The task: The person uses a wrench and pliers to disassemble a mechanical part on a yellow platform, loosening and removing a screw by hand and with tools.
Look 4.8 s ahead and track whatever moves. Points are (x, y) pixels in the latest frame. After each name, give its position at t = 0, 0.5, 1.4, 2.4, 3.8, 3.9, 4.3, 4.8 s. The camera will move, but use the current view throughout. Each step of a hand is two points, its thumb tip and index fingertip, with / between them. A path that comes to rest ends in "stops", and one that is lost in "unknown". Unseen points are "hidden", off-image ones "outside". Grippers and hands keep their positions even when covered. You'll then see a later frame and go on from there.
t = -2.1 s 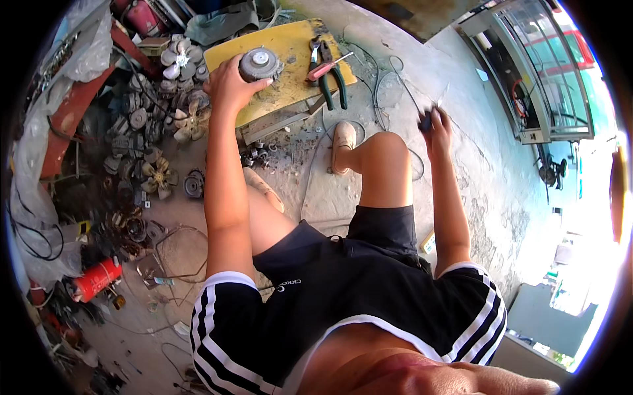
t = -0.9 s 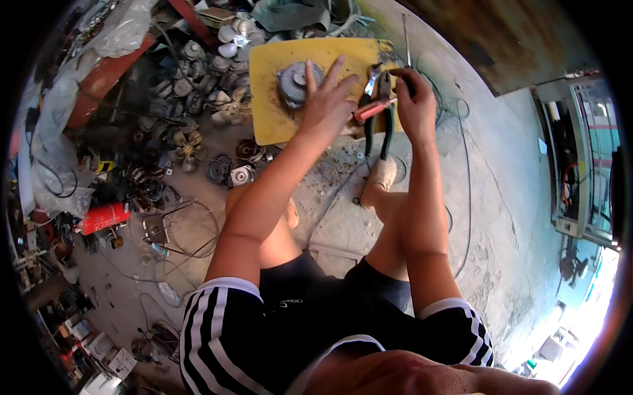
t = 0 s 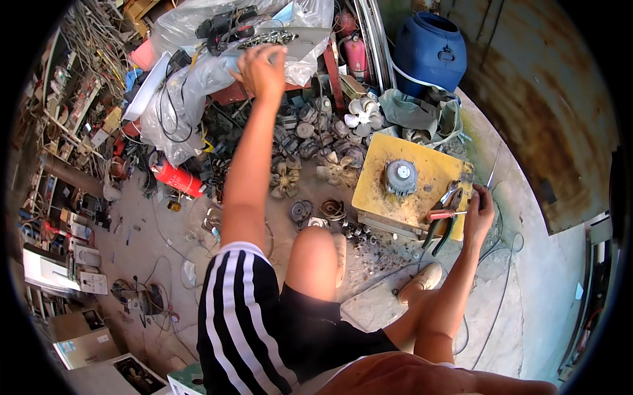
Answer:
black-handled screwdriver: (491, 180) (469, 177) (423, 189) stops
red-handled screwdriver: (446, 214) (446, 214) (441, 214) (438, 188) (431, 189) stops
ratchet wrench with black grip: (446, 197) (446, 197) (446, 197) (446, 197) (454, 193) (451, 195) (447, 188) (430, 184)
left hand: (287, 52)/(280, 51) (376, 117)/(367, 102) (380, 152)/(377, 138) (399, 195)/(390, 151) (391, 199)/(387, 154) (392, 198)/(388, 155) (397, 193)/(398, 155) (403, 194)/(401, 153)
right hand: (477, 194)/(475, 186) (458, 187)/(457, 180) (459, 190)/(460, 194) (431, 200)/(441, 188) (455, 181)/(452, 186) (453, 183)/(448, 185) (443, 190)/(445, 179) (428, 186)/(430, 175)

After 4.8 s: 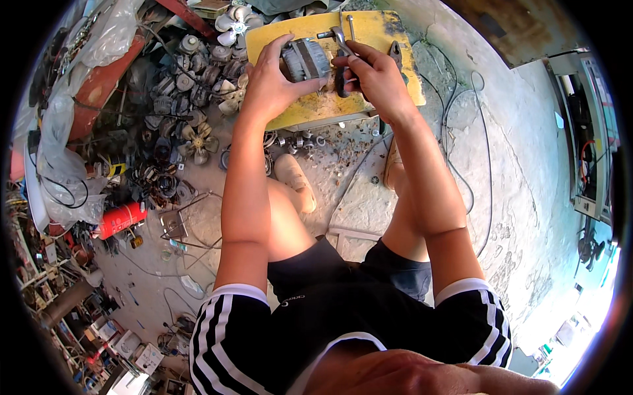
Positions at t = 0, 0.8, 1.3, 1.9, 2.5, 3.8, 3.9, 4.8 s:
gray electric fan motor: (306, 61) (306, 64) (311, 59) (311, 57) (324, 56) (316, 48) (316, 48) (327, 71)
ratchet wrench with black grip: (349, 54) (345, 54) (320, 55) (326, 66) (319, 71) (313, 58) (321, 60) (318, 101)
left hand: (320, 83)/(289, 37) (321, 88)/(296, 42) (325, 82)/(303, 41) (325, 80)/(303, 36) (339, 75)/(308, 34) (330, 65)/(299, 30) (333, 66)/(300, 28) (336, 69)/(303, 27)
right hand: (349, 58)/(345, 44) (348, 39)/(345, 53) (342, 57)/(338, 56) (345, 62)/(349, 44) (346, 54)/(336, 57) (336, 62)/(342, 41) (338, 62)/(343, 44) (341, 52)/(340, 48)

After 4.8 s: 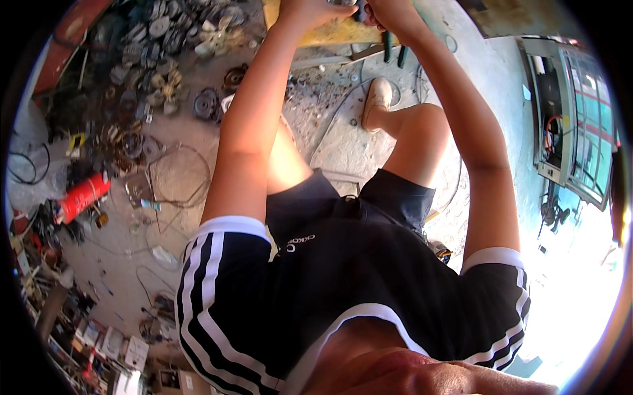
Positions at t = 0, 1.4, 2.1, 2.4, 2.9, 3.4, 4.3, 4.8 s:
ratchet wrench with black grip: (364, 12) (363, 4) (369, 13) (379, 5) (386, 32) (385, 12) (395, 19) (382, 22)
left hand: (351, 3)/outside (349, 12)/outside (348, 15)/outside (351, 15)/outside (346, 19)/outside (343, 17)/outside (355, 19)/outside outside
right hand: outside (359, 18)/outside (364, 17)/(364, 4) (379, 15)/(375, 3) (393, 43)/(390, 31) (382, 9)/(389, 28) (386, 13)/(386, 21) (381, 24)/(370, 23)

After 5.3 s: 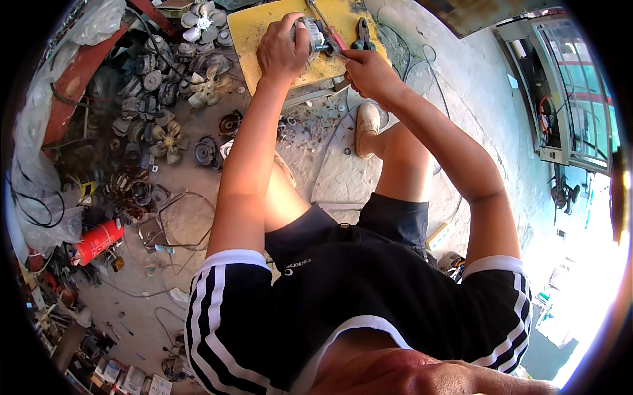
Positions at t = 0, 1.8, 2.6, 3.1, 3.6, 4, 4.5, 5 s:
gray electric fan motor: (311, 37) (305, 41) (293, 49) (289, 55) (284, 51) (273, 47) (270, 48) (268, 47)
ratchet wrench with black grip: (342, 56) (351, 45) (344, 52) (344, 49) (320, 50) (303, 46) (306, 44) (310, 48)
left hand: (302, 26)/(300, 15) (301, 25)/(292, 16) (303, 24)/(287, 24) (294, 21)/(282, 29) (291, 18)/(288, 32) (281, 15)/(276, 28) (280, 18)/(272, 28) (275, 16)/(270, 27)
right hand: (344, 62)/(337, 57) (344, 43)/(341, 54) (329, 44)/(336, 49) (330, 48)/(338, 50) (318, 54)/(321, 61) (309, 58)/(306, 61) (320, 66)/(319, 66) (315, 56)/(310, 59)

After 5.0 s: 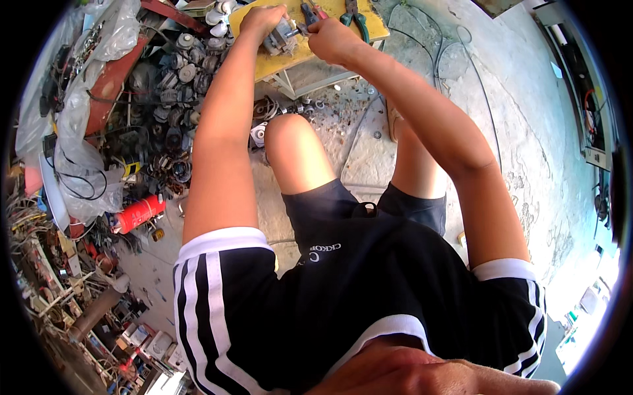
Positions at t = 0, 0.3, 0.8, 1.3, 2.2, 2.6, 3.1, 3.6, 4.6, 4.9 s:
gray electric fan motor: (281, 37) (283, 34) (280, 37) (292, 37) (298, 41) (295, 40) (297, 40) (297, 39) (288, 35) (282, 26)
ratchet wrench with black grip: (307, 35) (310, 34) (309, 42) (322, 47) (327, 54) (332, 49) (328, 63) (333, 57) (327, 56) (323, 32)
left hand: (282, 8)/(280, 18) (283, 8)/(282, 19) (288, 10)/(288, 21) (298, 12)/(292, 24) (304, 13)/(301, 23) (302, 13)/(298, 23) (300, 14)/(299, 23) (303, 3)/(292, 12) (297, 54)/(280, 15) (291, 34)/(275, 9)
right hand: (310, 42)/(310, 45) (310, 40)/(305, 38) (310, 53)/(310, 35) (321, 54)/(319, 43) (324, 73)/(328, 45) (330, 47)/(333, 46) (322, 81)/(324, 55) (332, 66)/(332, 56) (324, 74)/(329, 50) (323, 40)/(320, 36)

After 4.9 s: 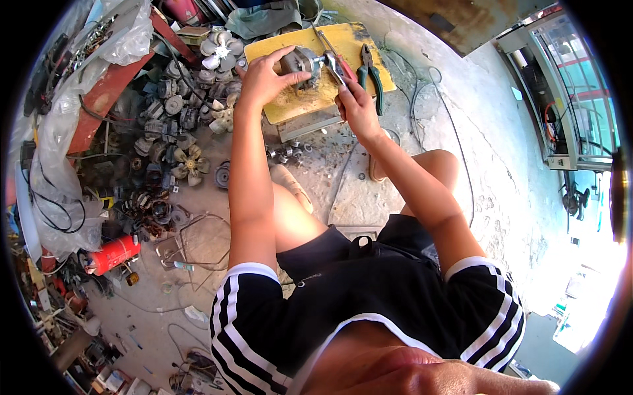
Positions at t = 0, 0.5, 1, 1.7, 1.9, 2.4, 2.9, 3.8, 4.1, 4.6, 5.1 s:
gray electric fan motor: (300, 67) (304, 56) (304, 63) (304, 75) (308, 75) (306, 75) (308, 74) (307, 75) stops
ratchet wrench with black grip: (339, 78) (335, 56) (330, 59) (332, 66) (334, 72) (330, 64) (332, 62) (332, 62) (331, 59) (332, 62) (336, 68)
left hand: (310, 77)/(294, 48) (317, 75)/(294, 38) (314, 82)/(288, 47) (317, 95)/(290, 56) (318, 94)/(288, 59) (319, 94)/(289, 60) (318, 94)/(292, 59) (313, 96)/(292, 58) (316, 96)/(296, 58) stops
right hand: (341, 87)/(334, 82) (337, 58)/(330, 58) (333, 68)/(330, 59) (337, 74)/(334, 64) (335, 80)/(333, 66) (338, 74)/(337, 61) (341, 73)/(335, 56) (331, 65)/(327, 48) (334, 63)/(331, 42) (335, 68)/(331, 48) (338, 72)/(332, 57)

